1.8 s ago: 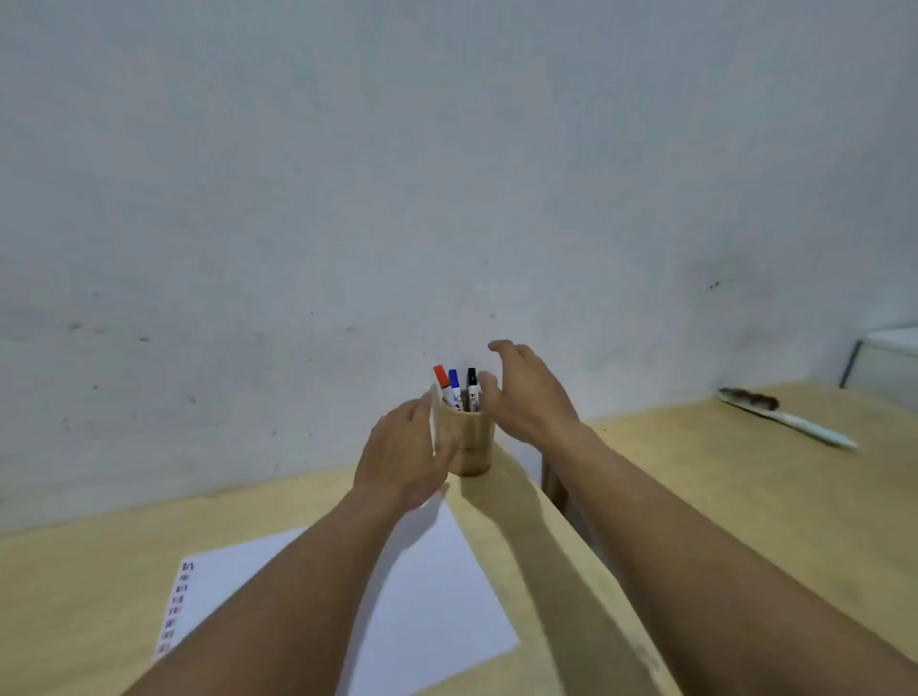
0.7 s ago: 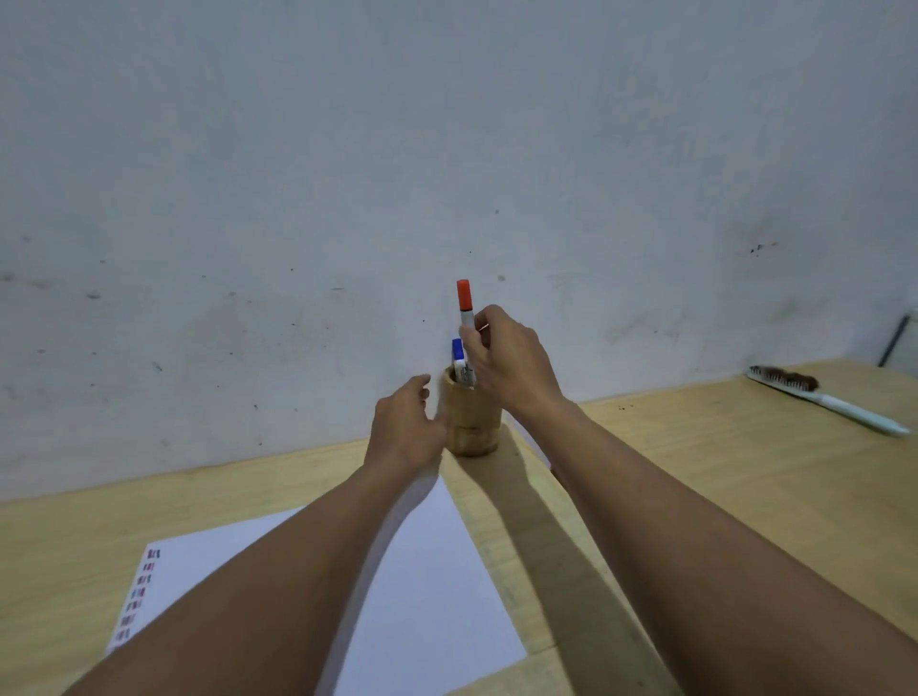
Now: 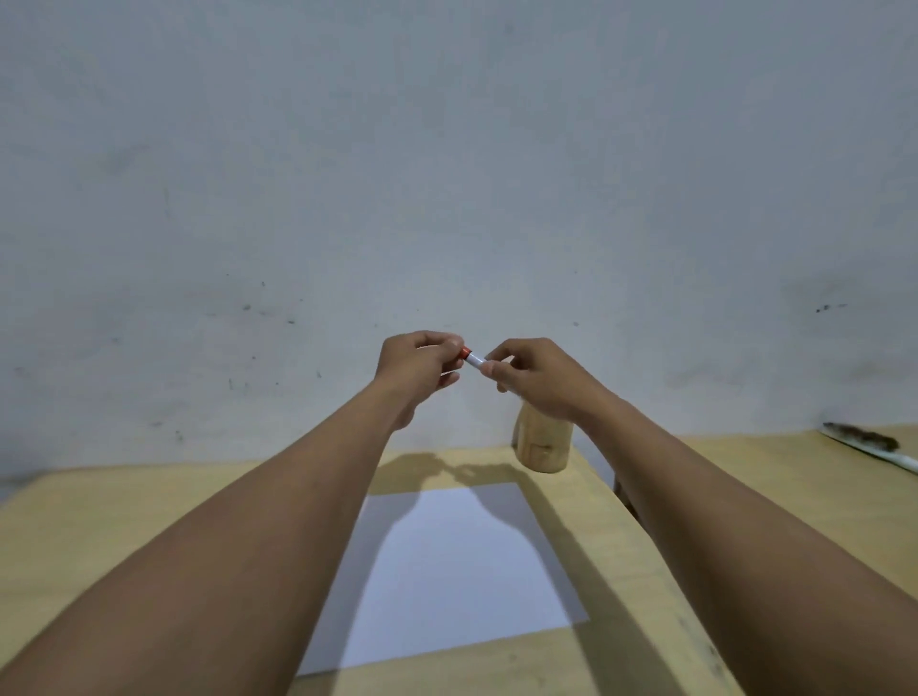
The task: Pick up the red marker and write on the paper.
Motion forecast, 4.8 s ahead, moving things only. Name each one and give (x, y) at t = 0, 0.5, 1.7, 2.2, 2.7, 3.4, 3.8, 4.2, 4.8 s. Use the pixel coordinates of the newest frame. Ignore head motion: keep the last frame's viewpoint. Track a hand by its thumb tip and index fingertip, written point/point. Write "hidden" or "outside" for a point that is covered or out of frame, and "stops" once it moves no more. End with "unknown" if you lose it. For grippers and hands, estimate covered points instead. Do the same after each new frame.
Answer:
red marker: (478, 362) (440, 365) (335, 493) (326, 522) (324, 523) (354, 482) (376, 457) (388, 439) (405, 456)
red marker cap: (463, 352) (384, 361) (265, 517) (265, 517) (265, 517) (264, 509) (293, 470) (329, 448) (386, 404)
left hand: (454, 345)/(460, 346) (379, 352)/(386, 362) (250, 551)/(243, 515) (253, 569)/(262, 529) (253, 568)/(264, 528) (262, 517)/(278, 504) (287, 455)/(294, 460) (319, 439)/(331, 440) (386, 385)/(392, 372)
right hand: (483, 362)/(484, 369) (402, 352)/(398, 360) (293, 521)/(306, 528) (297, 546)/(308, 566) (294, 551)/(310, 568) (328, 484)/(316, 504) (362, 454)/(351, 467) (369, 435)/(366, 443) (399, 447)/(397, 454)

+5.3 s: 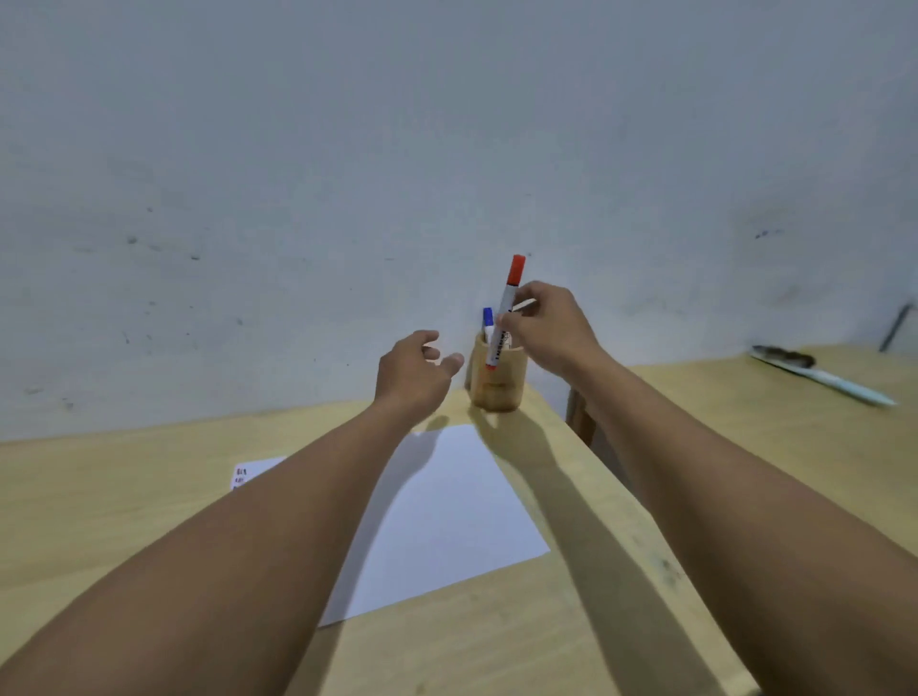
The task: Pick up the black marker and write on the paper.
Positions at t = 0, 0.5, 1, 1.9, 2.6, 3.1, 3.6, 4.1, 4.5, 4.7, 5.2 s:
red marker: (505, 310) (504, 316) (483, 330) stops
black marker: (501, 329) (501, 328) (501, 328) (504, 296) (379, 314) (349, 320) (309, 368) (283, 438) (263, 477) stops
red marker cap: (516, 270) (507, 297) (482, 325) stops
black marker cap: (501, 316) (501, 316) (502, 315) (487, 248) (309, 300) (272, 327) (181, 423) (196, 476) (195, 484) stops
left hand: (459, 350)/(436, 332) (528, 380)/(489, 358) (514, 381)/(484, 357) (423, 312)/(423, 297) (309, 296)/(315, 298) (267, 318)/(281, 330) (195, 428)/(183, 414) (201, 485)/(198, 452) (178, 515)/(178, 531) (178, 519)/(184, 516) (179, 518)/(185, 505)
right hand: (498, 313)/(501, 307) (498, 327)/(505, 338) (503, 332)/(507, 335) (490, 265)/(492, 264) (380, 298)/(379, 307) (285, 323)/(285, 326) (257, 383)/(256, 383) (235, 465)/(238, 473) (230, 509)/(244, 530) (228, 515)/(246, 534) (223, 521)/(247, 531)

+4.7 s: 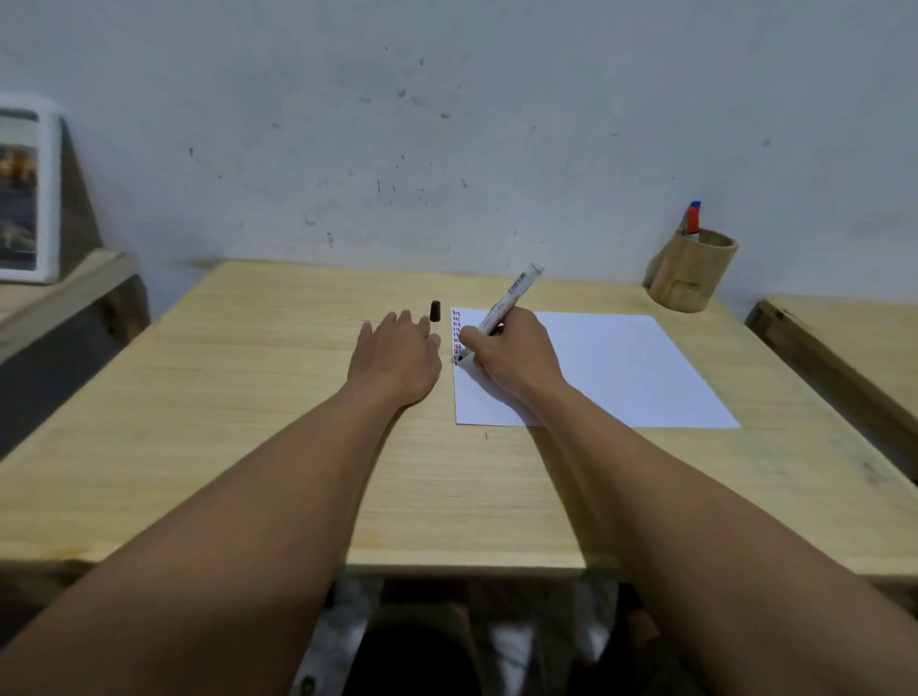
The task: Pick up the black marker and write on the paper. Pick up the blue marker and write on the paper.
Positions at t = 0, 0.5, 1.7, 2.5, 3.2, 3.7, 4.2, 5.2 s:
black marker: (501, 311) (497, 311) (603, 242) (649, 235) (703, 218) (781, 178) (711, 219) (722, 232)
black marker cap: (435, 310) (435, 310) (511, 246) (575, 233) (675, 170) (813, 133) (710, 212) (726, 227)
left hand: (426, 332)/(420, 335) (425, 332)/(419, 328) (504, 233)/(507, 239) (563, 224)/(566, 228) (646, 159)/(656, 157) (720, 275)/(665, 238) (708, 283)/(680, 258) (704, 284)/(683, 255)
right hand: (470, 334)/(484, 351) (465, 338)/(483, 350) (573, 239)/(564, 250) (625, 229)/(622, 233) (694, 232)/(684, 236) (757, 190)/(762, 189) (717, 235)/(713, 246) (711, 221)/(694, 227)

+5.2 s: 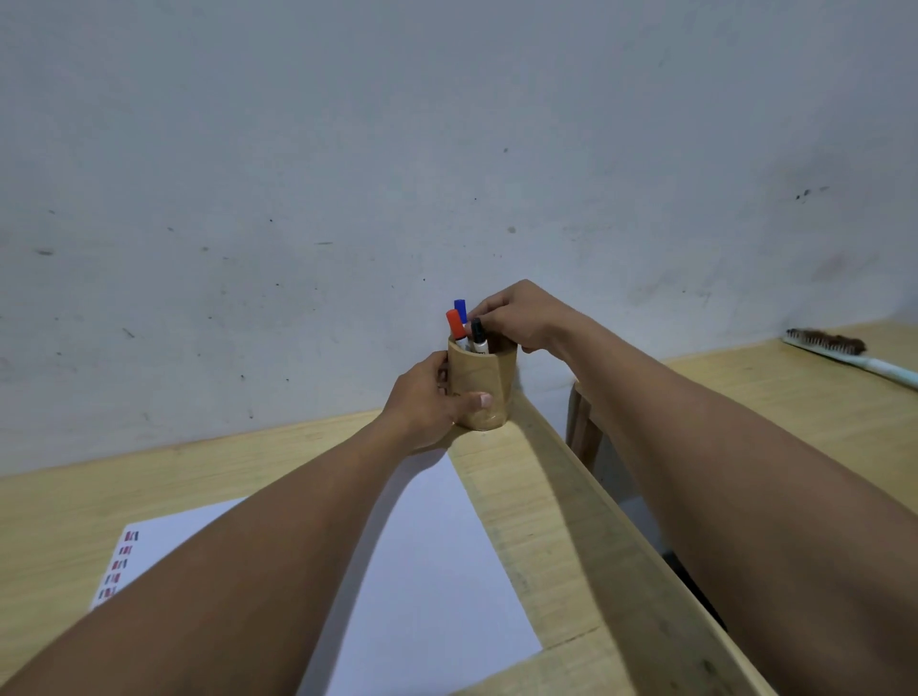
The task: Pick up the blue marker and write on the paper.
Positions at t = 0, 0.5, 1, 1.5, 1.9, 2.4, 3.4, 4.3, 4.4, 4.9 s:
blue marker: (462, 314) (460, 313) (458, 313) (469, 314) (468, 233) (375, 313) (179, 330) (115, 527) (115, 577) (101, 592)
blue marker cap: (460, 309) (457, 307) (455, 307) (470, 294) (473, 165) (290, 267) (82, 335) (55, 571) (36, 596) (44, 578)
left hand: (491, 396)/(468, 359) (491, 396)/(467, 358) (490, 396)/(467, 360) (492, 395)/(469, 361) (449, 389)/(405, 329) (266, 253)/(300, 261) (73, 340)/(88, 341) (16, 555)/(60, 530) (9, 605)/(32, 548) outside/(20, 582)
right hand: (481, 319)/(466, 328) (481, 316)/(464, 321) (471, 319)/(454, 324) (467, 305)/(465, 313) (470, 176)/(468, 194) (313, 266)/(330, 305) (122, 318)/(130, 332) (80, 549)/(87, 560) (68, 610)/(78, 626) (75, 615)/(98, 644)

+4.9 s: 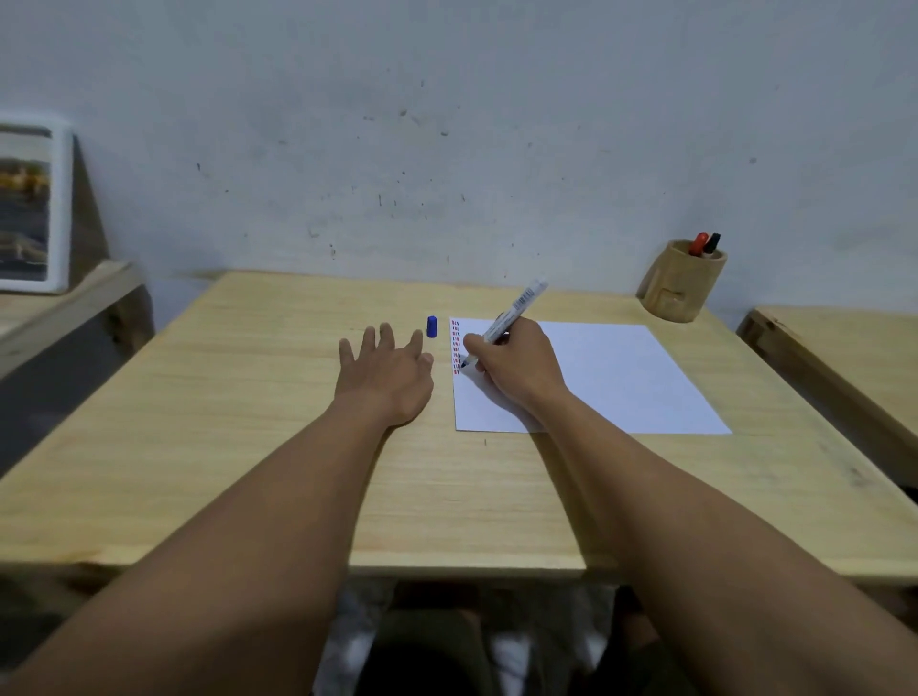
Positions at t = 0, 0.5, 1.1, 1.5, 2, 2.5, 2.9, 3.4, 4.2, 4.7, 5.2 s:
blue marker: (505, 321) (500, 324) (523, 310) (540, 293) (582, 251) (626, 244) (648, 238) (649, 259) (747, 194) (712, 239) (708, 239)
blue marker cap: (432, 326) (432, 326) (432, 326) (432, 310) (510, 258) (560, 237) (590, 220) (621, 208) (786, 159) (717, 225) (713, 228)
left hand: (421, 352)/(416, 326) (425, 356)/(419, 326) (417, 323)/(408, 296) (430, 315)/(437, 316) (503, 255)/(509, 249) (548, 235)/(557, 235) (575, 218)/(582, 209) (611, 196)/(623, 185) (724, 295)/(671, 259) (693, 291)/(674, 265) (694, 287)/(668, 261)
right hand: (472, 338)/(483, 355) (471, 345)/(482, 363) (483, 319)/(489, 336) (518, 298)/(509, 307) (568, 247)/(559, 256) (606, 233)/(597, 240) (656, 227)/(647, 234) (650, 252)/(640, 263) (749, 192)/(749, 187) (699, 233)/(713, 234) (732, 229)/(722, 229)

